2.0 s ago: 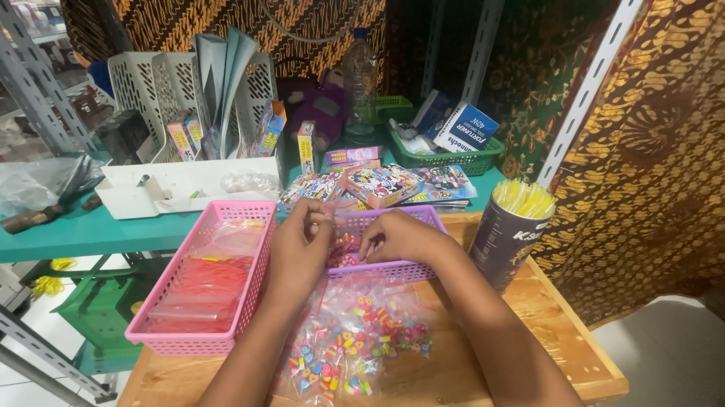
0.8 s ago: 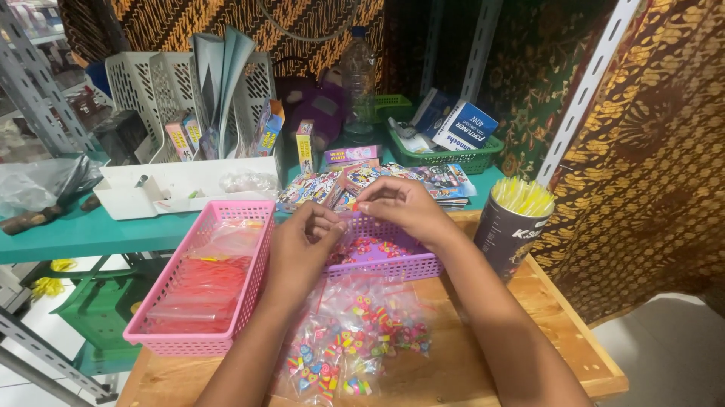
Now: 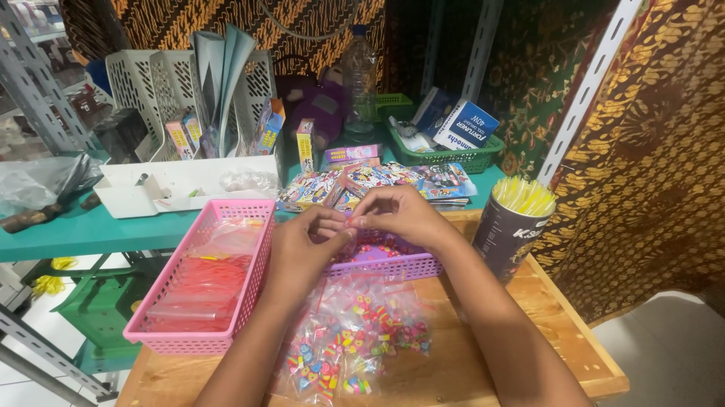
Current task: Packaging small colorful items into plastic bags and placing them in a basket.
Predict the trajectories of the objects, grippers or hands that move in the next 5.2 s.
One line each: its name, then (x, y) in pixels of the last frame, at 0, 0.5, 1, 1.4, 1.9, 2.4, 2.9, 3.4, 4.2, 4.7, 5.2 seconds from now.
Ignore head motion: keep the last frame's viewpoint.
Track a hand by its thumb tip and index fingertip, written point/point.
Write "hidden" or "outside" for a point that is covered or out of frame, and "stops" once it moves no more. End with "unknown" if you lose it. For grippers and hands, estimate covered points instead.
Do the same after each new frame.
left hand: (353, 237)/(348, 222) (351, 230)/(349, 221) (347, 226)/(349, 216) (340, 222)/(350, 209) (338, 224)/(344, 217) (336, 224)/(341, 220) (335, 222)/(338, 225) (336, 222)/(340, 225) (343, 224)/(349, 229) stops
right hand: (352, 223)/(348, 216) (357, 237)/(346, 222) (352, 232)/(341, 227) (351, 227)/(347, 221) (363, 215)/(354, 182) (358, 213)/(351, 216) (361, 213)/(357, 214) (361, 215)/(356, 221) (358, 221)/(352, 231) (358, 222)/(353, 231) (357, 220)/(344, 223)

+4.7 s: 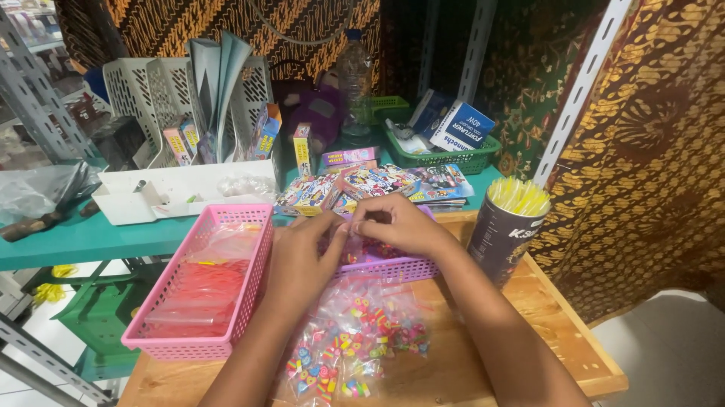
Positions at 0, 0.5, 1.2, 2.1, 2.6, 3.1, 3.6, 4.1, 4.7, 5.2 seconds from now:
small clear zip bag with colorful beads: (351, 243) (348, 241) (349, 297) hidden hidden hidden hidden hidden hidden hidden
empty clear zip bag: hidden hidden hidden hidden hidden hidden hidden hidden (248, 207) (270, 199)
left hand: (345, 229)/(346, 233) (343, 225)/(345, 225) (327, 311)/(320, 264) (165, 302)/(171, 289) (182, 306)/(191, 300) (163, 317)/(178, 304) (173, 307)/(181, 288) (238, 238)/(239, 225) (220, 207)/(226, 210) (254, 209)/(257, 201)
right hand: (354, 225)/(349, 234) (353, 223)/(340, 226) (374, 271)/(373, 276) (347, 303)/(362, 308) (213, 265)/(230, 264) (215, 256)/(230, 256) (236, 238)/(234, 257) (239, 243)/(232, 237) (270, 219)/(273, 195) (283, 199)/(276, 188)

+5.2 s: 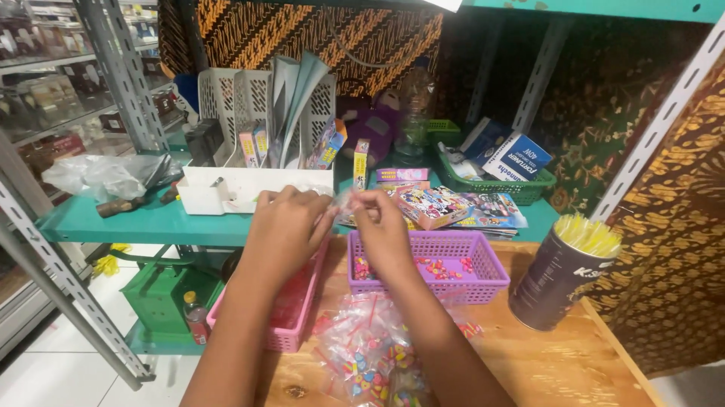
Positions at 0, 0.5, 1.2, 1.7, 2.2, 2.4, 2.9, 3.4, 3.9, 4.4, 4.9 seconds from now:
pink plastic basket of empty bags: (285, 288) (266, 269) (265, 270) (271, 267) (259, 266) (267, 266) (291, 260) (293, 260) (283, 258) stops
empty clear zip bag: (343, 206) (374, 190) (324, 248) (316, 265) (298, 283) (299, 295) (327, 329) (341, 352) (363, 336) (369, 326) (357, 342)
spare clear zip bag: hidden hidden hidden hidden hidden hidden hidden hidden hidden (352, 285) (297, 269)
filled bead packet with red zip strip: hidden hidden hidden hidden hidden hidden hidden hidden hidden (373, 365) (330, 349)
left hand: (330, 214)/(331, 206) (298, 299)/(301, 215) (300, 281)/(297, 241) (249, 224)/(201, 192) (239, 268)/(188, 214) (245, 247)/(211, 211) (257, 230)/(256, 218) (256, 225)/(258, 229) (325, 305)/(359, 284) (331, 290)/(339, 289) (293, 248)/(285, 252)
right hand: (354, 208)/(348, 197) (392, 198)/(390, 194) (336, 241)/(334, 247) (330, 255)/(326, 253) (304, 280)/(319, 278) (302, 298)/(321, 297) (324, 313)/(336, 319) (373, 371)/(340, 375) (384, 339)/(387, 344) (391, 331)/(389, 319) (385, 338)/(395, 341)

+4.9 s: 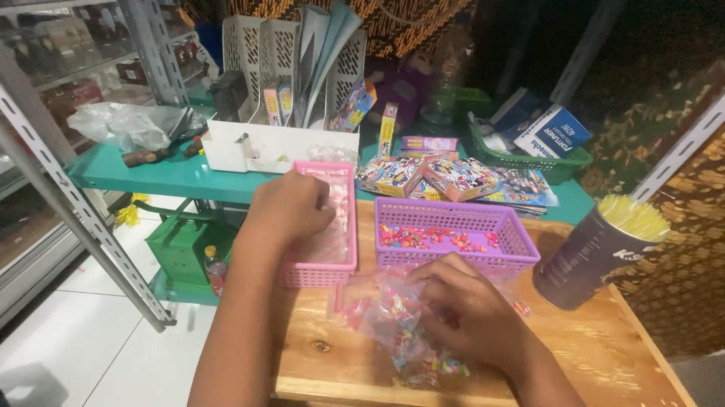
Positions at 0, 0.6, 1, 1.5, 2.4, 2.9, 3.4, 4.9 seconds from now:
empty clear zip bag: (392, 308) (406, 325) (405, 307) (431, 225) (426, 234) (426, 232) (432, 232) (449, 218)
left hand: (324, 210)/(315, 214) (365, 248)/(369, 257) (412, 229)/(383, 234) (415, 216)/(421, 211) (429, 226)/(428, 221) (431, 233)/(424, 225) (428, 243)/(415, 238) (473, 239)/(473, 216)
right hand: (421, 306)/(430, 309) (425, 321)/(442, 328) (416, 302)/(413, 300) (452, 216)/(447, 206) (432, 227)/(432, 224) (432, 231)/(428, 228) (441, 232)/(438, 223) (452, 209)/(448, 204)

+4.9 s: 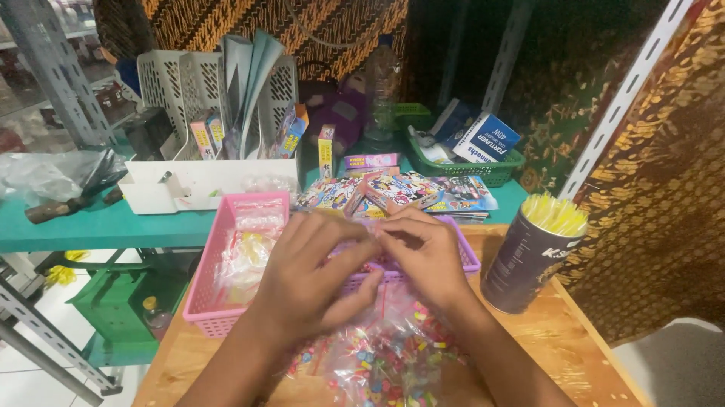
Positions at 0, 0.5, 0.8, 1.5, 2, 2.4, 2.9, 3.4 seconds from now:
empty clear zip bag: (375, 243) (380, 216) (383, 210) (380, 232) (381, 239) (379, 240) (340, 211) (340, 209)
right hand: (377, 233)/(372, 228) (389, 221)/(386, 219) (391, 221)/(390, 220) (387, 233)/(379, 225) (387, 241)/(380, 235) (386, 242)/(386, 240) (396, 243)/(413, 261) (381, 265)/(402, 263)

